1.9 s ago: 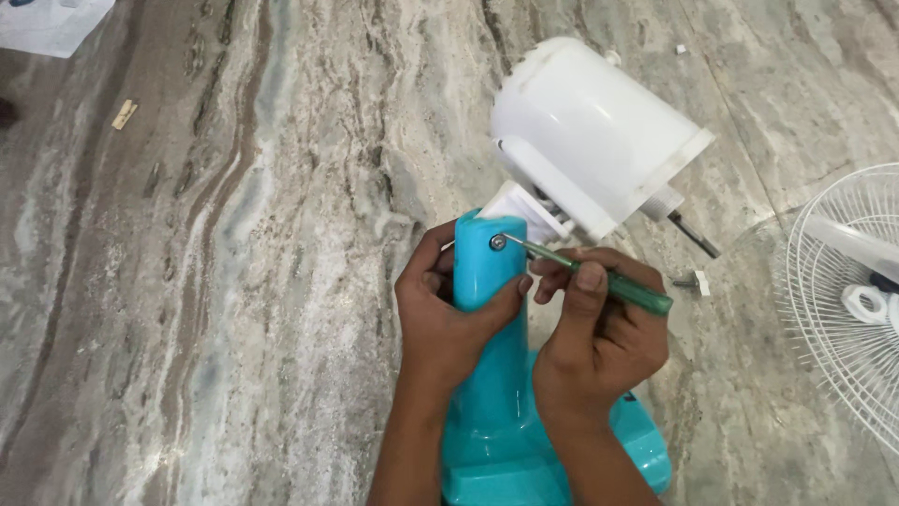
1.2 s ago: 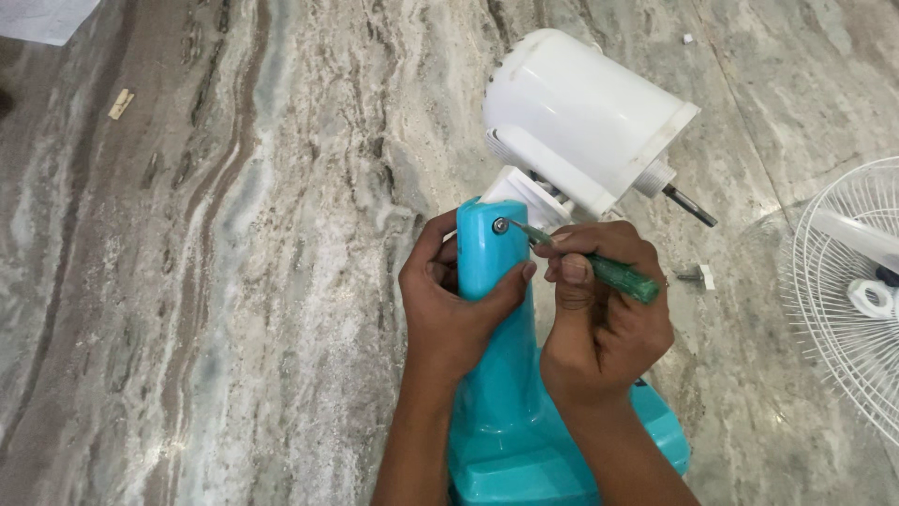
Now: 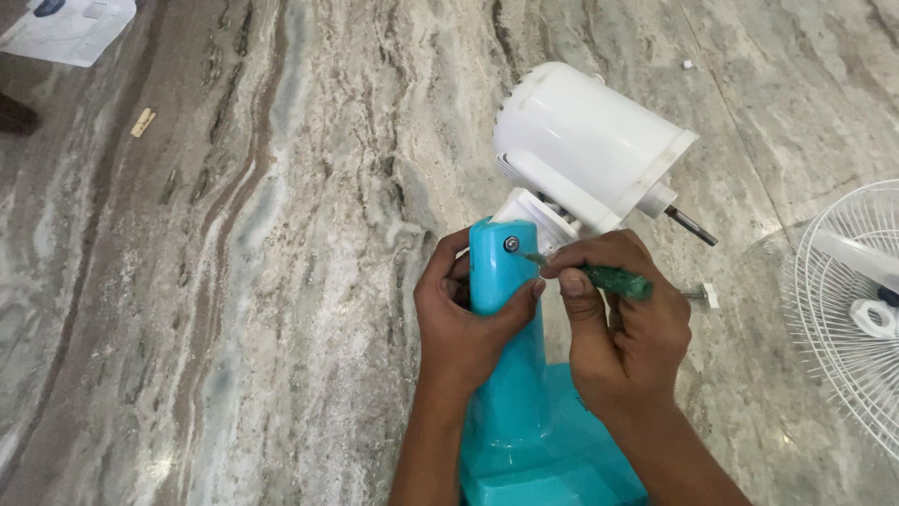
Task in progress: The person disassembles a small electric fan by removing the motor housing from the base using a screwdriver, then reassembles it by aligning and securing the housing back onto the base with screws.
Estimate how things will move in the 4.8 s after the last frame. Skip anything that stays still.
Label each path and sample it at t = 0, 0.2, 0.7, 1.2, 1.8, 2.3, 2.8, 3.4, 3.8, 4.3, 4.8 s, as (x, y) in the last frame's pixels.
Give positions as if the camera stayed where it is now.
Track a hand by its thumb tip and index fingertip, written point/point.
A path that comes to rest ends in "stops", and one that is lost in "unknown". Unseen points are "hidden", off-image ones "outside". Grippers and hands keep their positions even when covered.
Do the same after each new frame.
teal table fan body with white motor housing: (506, 273) (507, 273) (502, 271) (499, 270) (497, 271) (497, 274) (495, 269) (518, 276) (516, 303) (475, 341) (476, 340)
green-handled screwdriver: (593, 274) (596, 275) (567, 319) (580, 305) (565, 301) (560, 298) (578, 298) (742, 32) (674, 53) (592, 79) (599, 74)
left hand: (539, 284)/(497, 231) (541, 287)/(498, 230) (533, 285)/(493, 233) (534, 281)/(491, 230) (531, 287)/(491, 232) (529, 284)/(490, 231) (527, 280)/(487, 233) (549, 303)/(508, 230) (549, 330)/(515, 245) (505, 333)/(428, 289) (508, 332)/(435, 289)
right hand: (564, 262)/(557, 259) (567, 267)/(562, 259) (536, 302)/(548, 289) (556, 297)/(558, 272) (540, 300)/(535, 281) (538, 299)/(536, 280) (560, 298)/(550, 283) (676, 24)/(687, 30) (579, 187)/(663, 48) (490, 243)/(558, 98) (497, 247)/(562, 100)

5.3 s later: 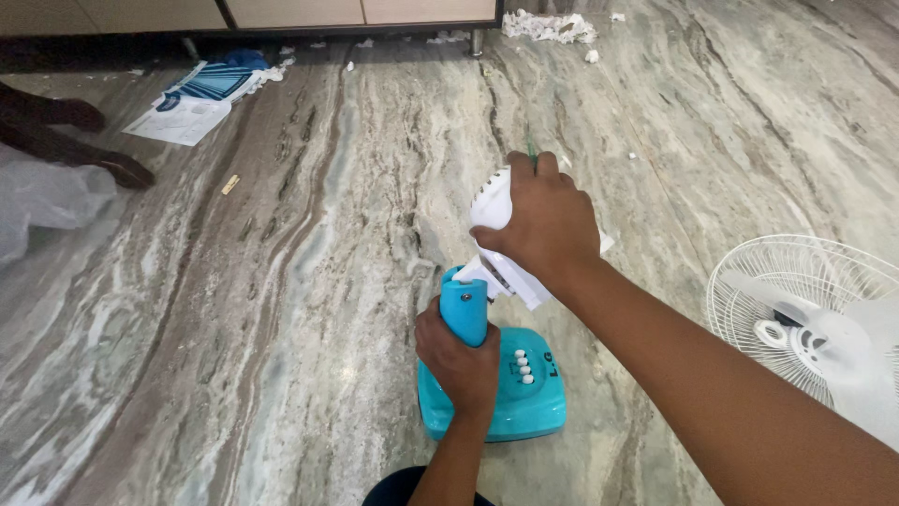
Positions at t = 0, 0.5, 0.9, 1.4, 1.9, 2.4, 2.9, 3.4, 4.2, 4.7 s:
teal table fan body with white motor housing: (465, 305) (461, 292) (484, 290) (480, 287) (482, 289) (480, 287) (481, 284) (480, 283) (473, 276) (483, 280)
green-handled screwdriver: (532, 152) (514, 128) (482, 121) (445, 134) (423, 148) (430, 139) (449, 124) (448, 128) (503, 117) (453, 120)
left hand: (486, 325)/(443, 297) (487, 316)/(445, 280) (501, 313)/(464, 275) (500, 312)/(467, 274) (501, 312)/(464, 274) (501, 311)/(466, 276) (503, 310)/(466, 274) (501, 307)/(465, 272) (500, 302)/(456, 268) (501, 311)/(467, 268)
right hand: (478, 240)/(516, 160) (472, 232)/(498, 136) (472, 237)/(471, 134) (466, 242)/(444, 150) (453, 248)/(419, 165) (454, 238)/(427, 153) (462, 228)/(446, 144) (462, 227)/(449, 149) (483, 218)/(492, 133) (469, 225)/(446, 138)

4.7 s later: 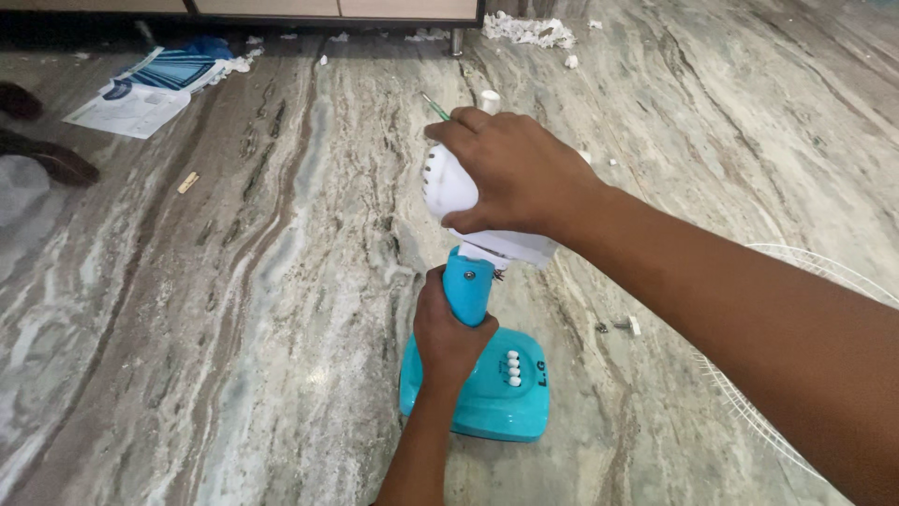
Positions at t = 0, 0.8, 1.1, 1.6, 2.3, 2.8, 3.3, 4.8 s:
teal table fan body with white motor housing: (469, 282) (469, 283) (469, 283) (470, 283) (470, 281) (465, 280) (458, 283) (489, 305)
green-handled screwdriver: (441, 112) (400, 130) (400, 130) (403, 131) (403, 134) hidden hidden hidden
left hand: (487, 315)/(452, 270) (489, 309)/(454, 267) (489, 309)/(456, 268) (491, 310)/(455, 267) (491, 308)/(456, 266) (480, 309)/(440, 258) (482, 284)/(438, 251) (501, 324)/(471, 263)
right hand: (457, 225)/(433, 132) (432, 228)/(412, 157) (432, 229)/(415, 159) (434, 226)/(413, 157) (437, 227)/(414, 162) (449, 207)/(439, 163) (432, 200)/(443, 169) (465, 155)/(496, 159)

